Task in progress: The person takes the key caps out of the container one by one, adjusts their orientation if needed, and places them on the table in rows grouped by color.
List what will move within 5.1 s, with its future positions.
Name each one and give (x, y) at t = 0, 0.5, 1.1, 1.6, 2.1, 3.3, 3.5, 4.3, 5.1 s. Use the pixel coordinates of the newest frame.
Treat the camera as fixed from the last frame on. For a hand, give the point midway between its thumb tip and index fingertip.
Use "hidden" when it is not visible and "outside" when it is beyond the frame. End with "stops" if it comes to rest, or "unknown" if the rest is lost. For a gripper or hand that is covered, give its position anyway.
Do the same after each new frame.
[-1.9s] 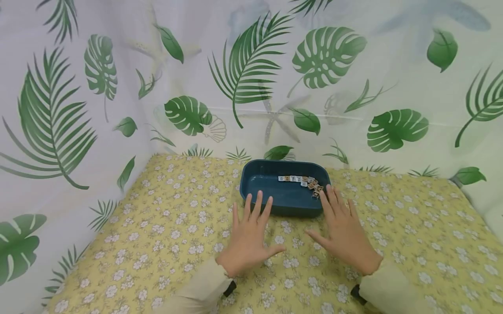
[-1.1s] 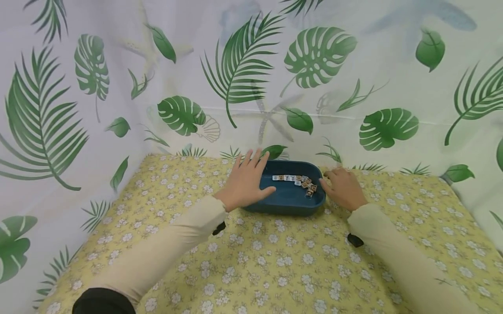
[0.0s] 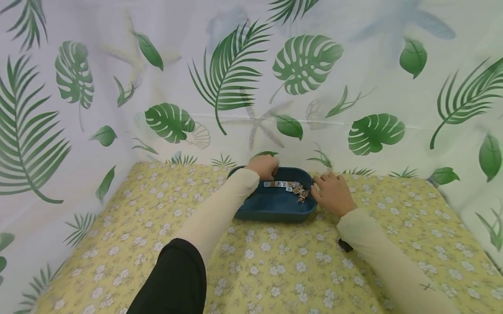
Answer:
white key cap: (266, 184) hidden hidden hidden hidden (261, 192) (258, 201) (246, 241) (236, 246)
left hand: (278, 176) (276, 182) (276, 181) (277, 181) (275, 181) (272, 193) (269, 202) (256, 237) (249, 242)

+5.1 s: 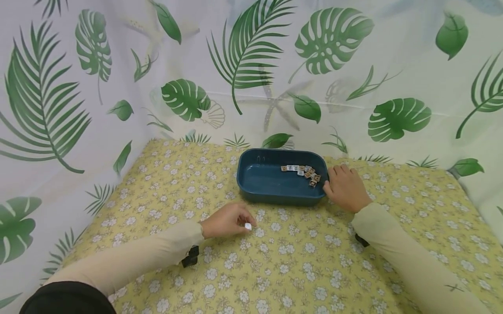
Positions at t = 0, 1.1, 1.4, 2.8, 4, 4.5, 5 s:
white key cap: (290, 167) (290, 167) (290, 167) hidden hidden (294, 161) (276, 181)
left hand: (261, 224) (258, 220) (260, 198) (298, 165) (296, 169) (301, 162) (285, 181)

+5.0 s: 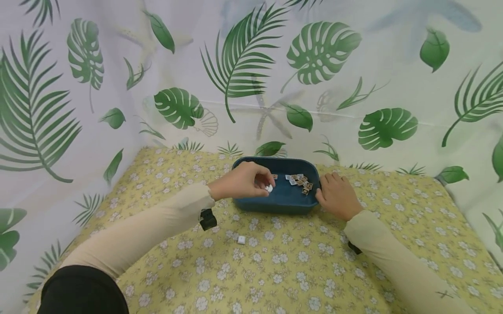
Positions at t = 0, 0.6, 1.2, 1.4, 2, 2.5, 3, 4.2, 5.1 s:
white key cap: (269, 188) (240, 205) (231, 215) (227, 218) (226, 220) (227, 227) (230, 235) stops
left hand: (277, 189) (250, 203) (243, 213) (240, 218) (242, 220) (238, 225) (240, 231) (259, 191) (294, 172)

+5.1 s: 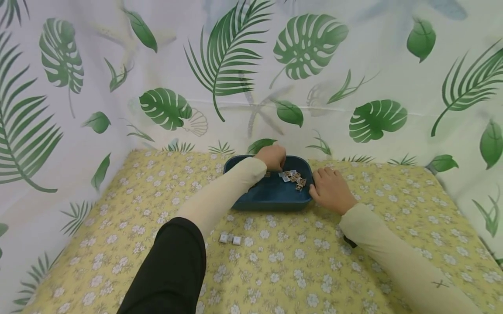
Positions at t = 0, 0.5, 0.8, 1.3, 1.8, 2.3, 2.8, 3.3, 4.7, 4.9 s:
white key cap: (281, 174) hidden hidden hidden (277, 177) (257, 201) (241, 208) (242, 214) (212, 235) (212, 235)
left hand: (286, 169) (290, 168) (290, 169) (287, 169) (286, 176) (269, 196) (253, 205) (255, 211) (228, 230) (227, 230)

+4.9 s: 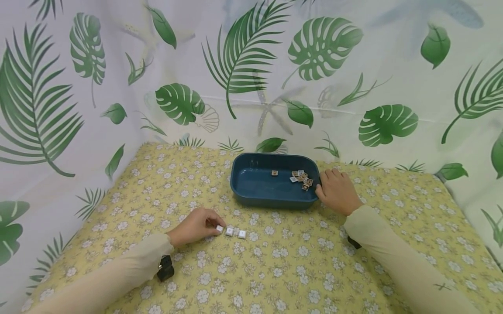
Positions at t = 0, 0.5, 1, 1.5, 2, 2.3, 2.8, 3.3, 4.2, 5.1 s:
white key cap: (293, 180) (293, 180) (293, 180) (293, 180) (293, 180) (293, 180) hidden hidden (290, 176) (275, 173)
left hand: (234, 225) (234, 224) (239, 197) (279, 164) (300, 161) (304, 171) (302, 178) (301, 179) (297, 175) (286, 175)

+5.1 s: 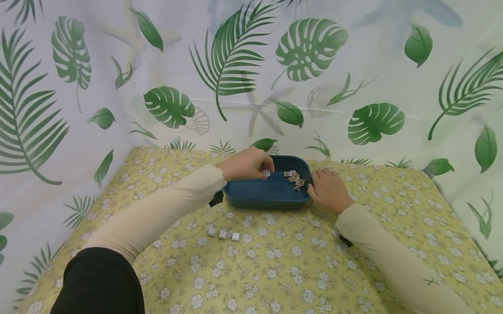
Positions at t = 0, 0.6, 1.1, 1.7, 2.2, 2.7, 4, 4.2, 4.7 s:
white key cap: (266, 174) (252, 195) (238, 204) (227, 210) (212, 218) (200, 225) stops
left hand: (277, 175) (263, 195) (252, 204) (242, 210) (227, 215) (216, 220) (216, 224) (216, 223) (220, 201)

